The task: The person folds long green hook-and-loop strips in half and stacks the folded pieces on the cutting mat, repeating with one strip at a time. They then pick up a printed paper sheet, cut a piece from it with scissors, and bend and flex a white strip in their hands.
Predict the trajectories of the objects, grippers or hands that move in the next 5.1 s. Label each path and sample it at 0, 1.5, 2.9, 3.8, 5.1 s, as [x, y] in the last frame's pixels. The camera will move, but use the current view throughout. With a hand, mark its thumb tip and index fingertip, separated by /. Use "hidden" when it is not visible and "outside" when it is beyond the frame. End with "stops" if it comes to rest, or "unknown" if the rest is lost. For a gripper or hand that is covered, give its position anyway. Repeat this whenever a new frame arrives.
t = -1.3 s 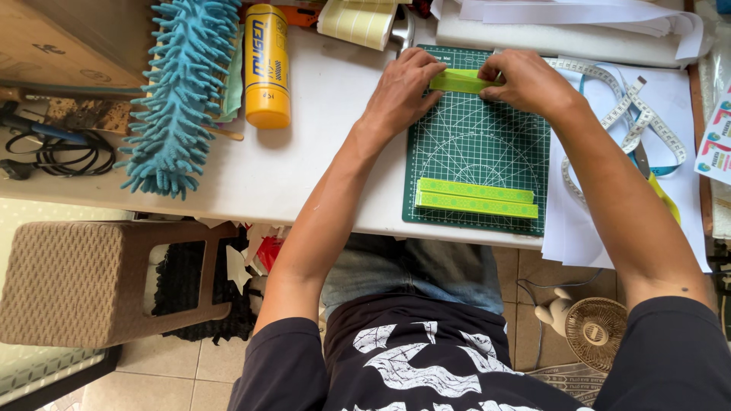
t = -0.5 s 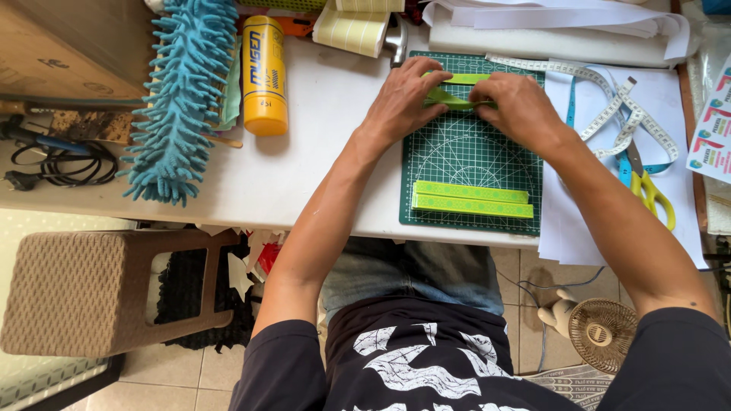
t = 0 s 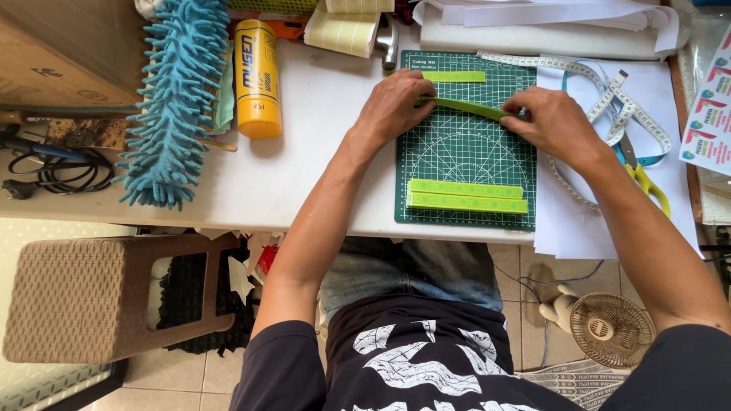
lime green strip: [468, 107] [470, 109] [472, 110] [487, 150] [463, 186]
left hand: [433, 104]/[431, 98] [430, 110]/[434, 101] [433, 107]/[436, 101] [437, 139]/[446, 135] [422, 134]/[418, 130]
right hand: [502, 122]/[505, 112] [508, 122]/[509, 112] [513, 119]/[511, 111] [544, 161]/[533, 155] [515, 164]/[509, 155]

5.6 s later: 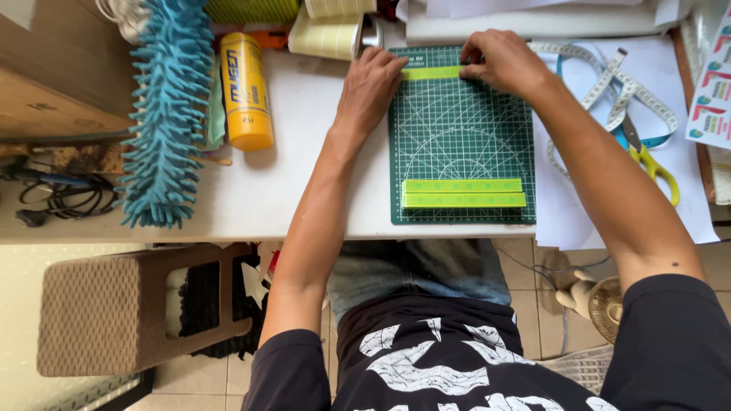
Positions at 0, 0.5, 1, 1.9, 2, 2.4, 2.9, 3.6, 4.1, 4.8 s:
lime green strip: [429, 73] [445, 68] [477, 156] [466, 186] [466, 185] hidden hidden hidden hidden hidden
left hand: [404, 74]/[408, 58] [418, 62]/[412, 61] [433, 157]/[440, 146] [417, 173]/[414, 171] [417, 179]/[416, 174] [433, 212]/[430, 184] [429, 209]/[424, 194] [429, 192]/[425, 178] [432, 186]/[425, 172] [440, 210]/[446, 169]
right hand: [457, 70]/[461, 58] [465, 74]/[472, 68] [525, 154]/[515, 147] [510, 178]/[504, 169] [510, 177]/[504, 170] [493, 214]/[494, 186] [494, 212]/[498, 193] [495, 193]/[499, 175] [496, 190]/[493, 175] [477, 212]/[465, 169]

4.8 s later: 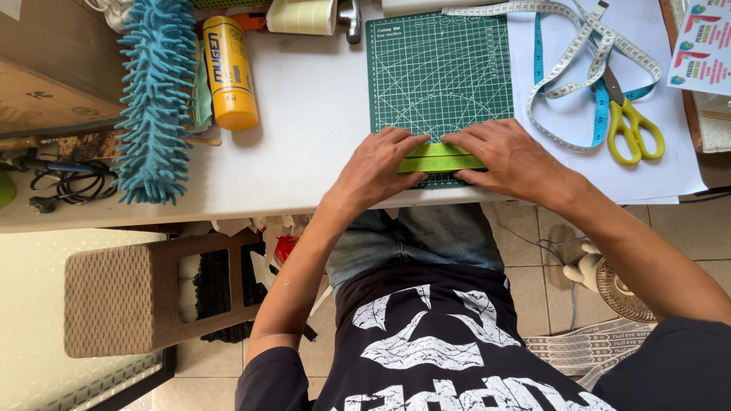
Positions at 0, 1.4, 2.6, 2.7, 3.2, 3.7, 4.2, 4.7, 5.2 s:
stack of lime green strips: [441, 156] [386, 163] [375, 177] [375, 177] [372, 180] [351, 178] [274, 156] [270, 166] [271, 167]
left hand: [422, 176]/[425, 135] [368, 178]/[381, 130] [382, 202]/[415, 203] [383, 200]/[414, 203] [398, 208]/[410, 210] [363, 210]/[373, 219] [274, 187]/[279, 198] [257, 184]/[283, 207] [259, 220]/[317, 242]
right hand: [460, 177]/[445, 134] [407, 182]/[392, 135] [403, 184]/[399, 143] [405, 186]/[399, 149] [401, 207]/[391, 182] [407, 214]/[395, 188] [427, 220]/[414, 197] stops

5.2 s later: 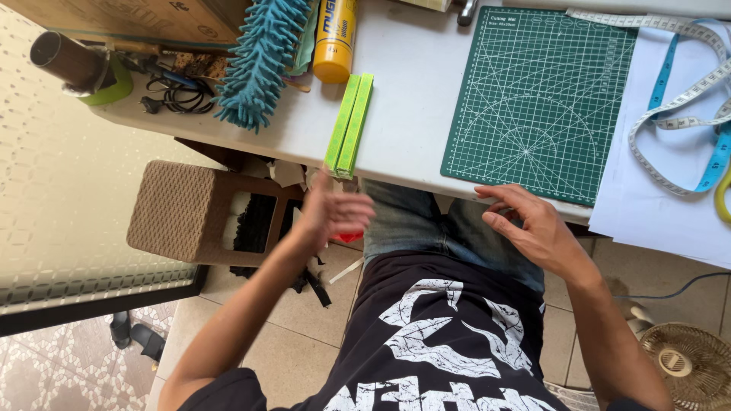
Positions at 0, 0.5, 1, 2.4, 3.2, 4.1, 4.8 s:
stack of lime green strips: [349, 124] [353, 116] [354, 111] [356, 116] [348, 122] [379, 103] [379, 103]
left hand: [325, 169]/[368, 207] [370, 135]/[324, 89] [363, 134]/[328, 93] [302, 180]/[356, 191] [292, 181]/[358, 178] [367, 176]/[385, 189] [578, 69]/[550, 78]
right hand: [483, 217]/[477, 191] [487, 212]/[482, 185] [486, 212]/[480, 185] [382, 63]/[383, 51] [347, 67]/[349, 61] [511, 62]/[514, 59] [535, 118]/[546, 114]

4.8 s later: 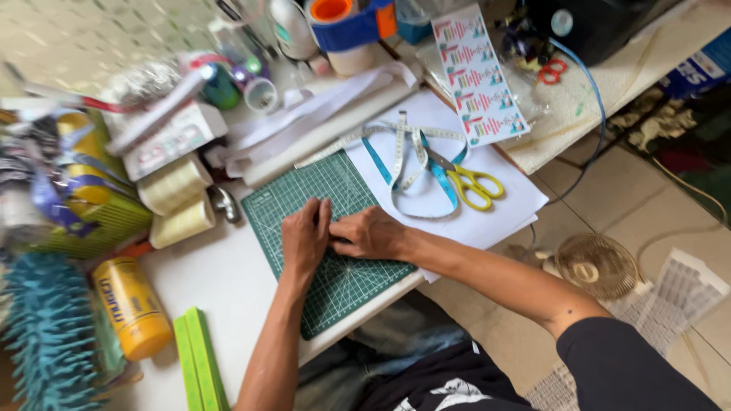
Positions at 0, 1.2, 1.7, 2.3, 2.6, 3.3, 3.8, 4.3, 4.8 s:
printed sticker sheet with white back: [479, 76] [488, 54] [359, 251] [377, 250] [371, 222] [379, 241] [379, 257] [360, 297] [350, 288]
left hand: [329, 197]/[320, 213] [349, 223]/[337, 228] [338, 253]/[341, 230] [294, 279]/[309, 260] [355, 301]/[348, 285] [313, 328]/[315, 281] [332, 342]/[328, 275] [359, 330]/[323, 278] [348, 320]/[322, 276]
right hand: [335, 243]/[339, 234] [518, 111]/[511, 91] [528, 277]/[511, 256] [506, 241]/[495, 242] [484, 252]/[473, 221] [474, 365]/[441, 238] [432, 343]/[435, 244] [433, 370]/[427, 285] [448, 396]/[413, 297]

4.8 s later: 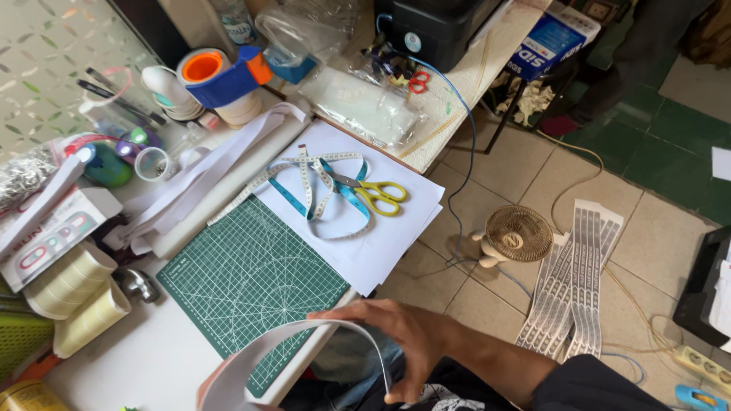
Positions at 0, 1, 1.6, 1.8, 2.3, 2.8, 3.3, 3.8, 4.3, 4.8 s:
printed sticker sheet with white back: [295, 329] [334, 318] [315, 332] [315, 304] [349, 305] [312, 279] [328, 257] [325, 280] [373, 263] [347, 276]
left hand: [292, 362]/[258, 327] [275, 396]/[280, 364] outside/[252, 353] [217, 385]/[250, 330] [235, 352]/[283, 320] [157, 366]/[210, 312] [271, 354]/[267, 348] [269, 375]/[250, 343] [312, 367]/[311, 334] [290, 395]/[273, 339]
right hand: [393, 402]/[336, 319] [380, 319]/[355, 282] [372, 308]/[360, 288] [371, 292]/[363, 269] [395, 268]/[388, 266] [396, 256]/[382, 243] [389, 238]/[381, 216] [397, 263]/[371, 236] [432, 227]/[427, 218] [419, 264]/[395, 239]

